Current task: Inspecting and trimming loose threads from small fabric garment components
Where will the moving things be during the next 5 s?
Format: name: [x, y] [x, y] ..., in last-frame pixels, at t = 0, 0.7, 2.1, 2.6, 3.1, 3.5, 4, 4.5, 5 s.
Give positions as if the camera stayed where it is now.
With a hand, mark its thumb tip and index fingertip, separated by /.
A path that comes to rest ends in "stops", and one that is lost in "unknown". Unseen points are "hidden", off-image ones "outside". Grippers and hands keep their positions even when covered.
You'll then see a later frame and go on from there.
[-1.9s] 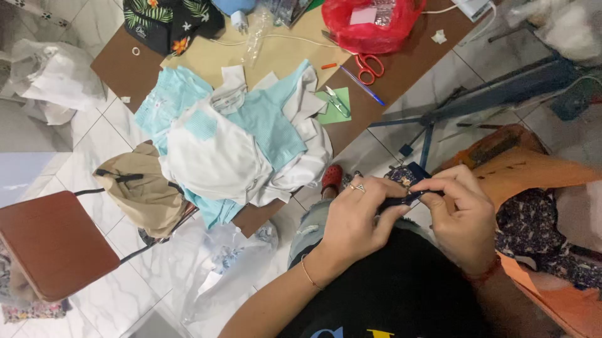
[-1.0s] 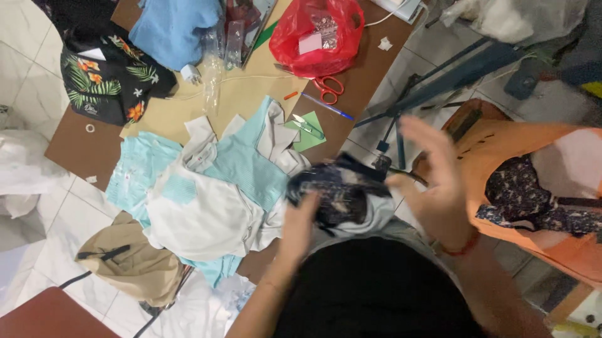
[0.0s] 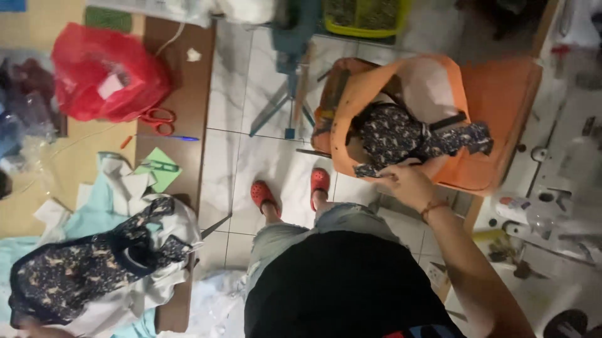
navy deer-print baby onesie: [400, 137] [402, 138] [347, 148] [356, 204] [324, 142] [283, 110] [270, 98] [258, 89] [265, 84]
left hand: [49, 311]/[25, 316] [362, 186]/[369, 179] [292, 171]/[281, 164] [253, 279]/[254, 282] [252, 140]/[230, 148] [280, 142]/[272, 133] [266, 132]/[260, 119] [262, 120]/[260, 111] [279, 119]/[261, 108]
right hand: [380, 178]/[381, 174] [398, 161]/[399, 159] [405, 151]/[400, 146] [452, 183]/[461, 177] [376, 102]/[389, 118] [297, 128]/[293, 127] [285, 116]/[289, 99] [267, 104]/[261, 87] [270, 105]/[262, 80]

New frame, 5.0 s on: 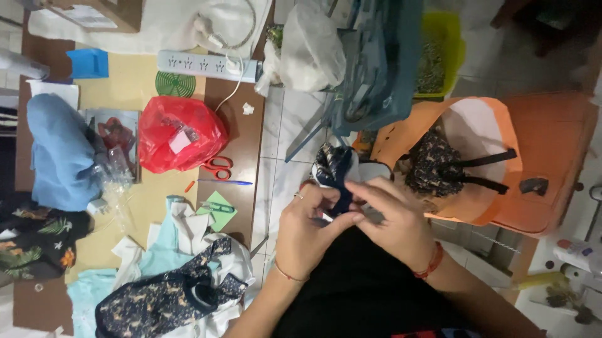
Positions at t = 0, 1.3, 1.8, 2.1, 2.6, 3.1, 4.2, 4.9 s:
left hand: [356, 213]/[338, 201] [317, 197]/[321, 197] [319, 199]/[320, 198] [318, 198]/[319, 196] [322, 198]/[324, 197] [321, 198]/[325, 197] [320, 191]/[320, 187] [318, 194]/[318, 194]
right hand: [350, 203]/[344, 184] [397, 40]/[400, 44] [392, 50]/[390, 47] [385, 81]/[378, 76] [358, 126]/[354, 108] [420, 73]/[418, 77] [367, 111]/[368, 119] [363, 134]/[357, 135]

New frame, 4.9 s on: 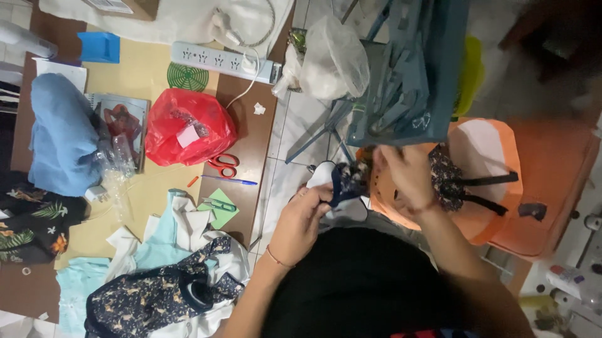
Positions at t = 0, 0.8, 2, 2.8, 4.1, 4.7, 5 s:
navy deer-print baby onesie: [344, 188] [357, 208] [362, 210] [372, 200] [359, 193] [348, 176] [353, 170]
left hand: [334, 202]/[333, 202] [323, 220]/[330, 216] [324, 226]/[345, 224] [376, 215]/[372, 210] [379, 211]/[377, 204] [375, 211]/[365, 202] [356, 168]/[357, 168]
right hand: [379, 145]/[371, 144] [415, 206]/[413, 203] [417, 198]/[421, 191] [390, 203]/[393, 192] [382, 203]/[381, 198] [377, 201]/[369, 196] [383, 167]/[380, 165]

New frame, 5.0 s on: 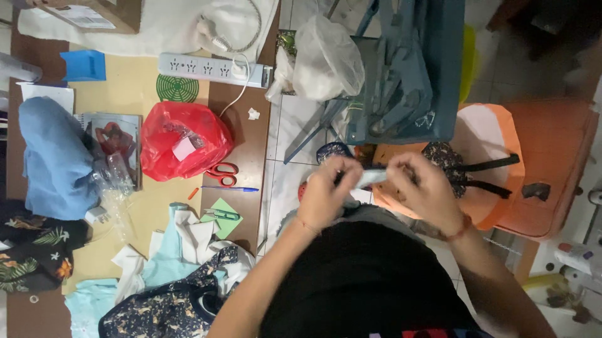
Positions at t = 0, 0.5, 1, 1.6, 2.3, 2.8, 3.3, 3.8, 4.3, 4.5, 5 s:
navy deer-print baby onesie: [357, 174] [354, 150] [355, 148] [356, 157] [372, 166] [365, 168] stops
left hand: [360, 171]/[360, 171] [350, 135]/[346, 140] [349, 137]/[345, 140] [348, 139]/[344, 143] [377, 166]/[376, 156] [390, 190]/[388, 184] [380, 182]/[380, 177] stops
right hand: [388, 168]/[384, 165] [378, 131]/[376, 114] [371, 129]/[374, 110] [377, 147]/[381, 137] [385, 158]/[384, 157] [426, 39]/[422, 39] [419, 71]/[419, 82] [379, 137]/[373, 129] [429, 86]/[434, 79] [432, 83]/[432, 79] [442, 75]/[448, 74]

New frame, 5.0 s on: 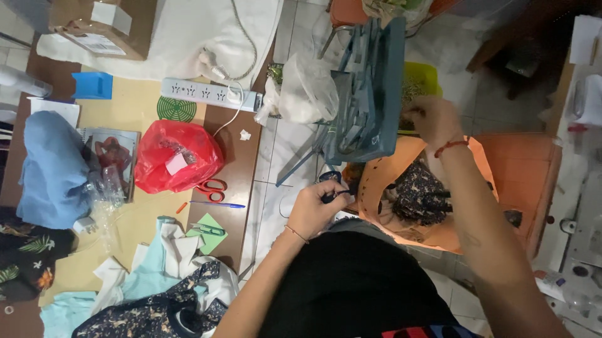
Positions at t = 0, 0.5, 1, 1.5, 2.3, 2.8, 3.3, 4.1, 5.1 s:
navy deer-print baby onesie: [331, 184] [328, 187] [324, 186] [313, 183] [328, 174] [317, 162] [311, 160] [326, 191] [357, 210]
left hand: [349, 197]/[350, 194] [347, 197]/[347, 194] [344, 201]/[344, 195] [337, 192]/[337, 189] [327, 163]/[326, 163] [327, 159]/[325, 160] [320, 160]/[320, 161] [318, 203]/[317, 182] [338, 231]/[339, 229]
right hand: [405, 107]/[411, 107] [411, 111]/[410, 108] [364, 140]/[365, 140] [333, 154]/[341, 145] [339, 153]/[339, 145] [337, 150]/[339, 144] [338, 151]/[340, 145] [348, 181]/[345, 179] [399, 116]/[390, 110]

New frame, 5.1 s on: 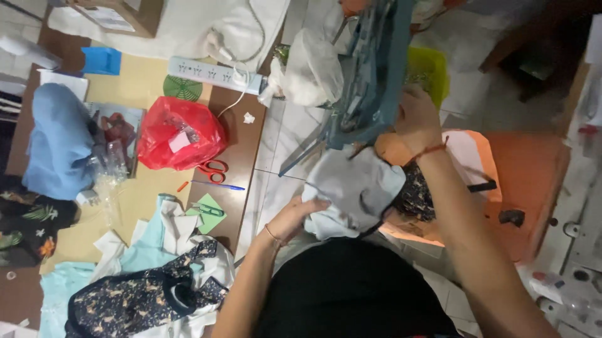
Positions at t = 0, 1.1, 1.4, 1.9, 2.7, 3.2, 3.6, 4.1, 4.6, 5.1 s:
navy deer-print baby onesie: [353, 190] [306, 190] [311, 191] [312, 186] [314, 189] [313, 189] [312, 187] [314, 185] [313, 180] [316, 176]
left hand: [332, 209]/[333, 208] [317, 185]/[314, 190] [317, 186]/[311, 190] [323, 178]/[316, 182] [327, 180]/[320, 183] [327, 180]/[319, 184] [325, 177]/[318, 181] [326, 169]/[322, 173] [326, 165]/[321, 166] [311, 177]/[291, 154]
right hand: [401, 99]/[393, 93] [345, 143]/[359, 155] [353, 145]/[371, 158] [411, 108]/[411, 103] [416, 101]/[415, 100] [421, 97]/[416, 101] [384, 118]/[382, 121] [335, 126]/[339, 127] [330, 166]/[333, 159] [339, 162]/[336, 160]

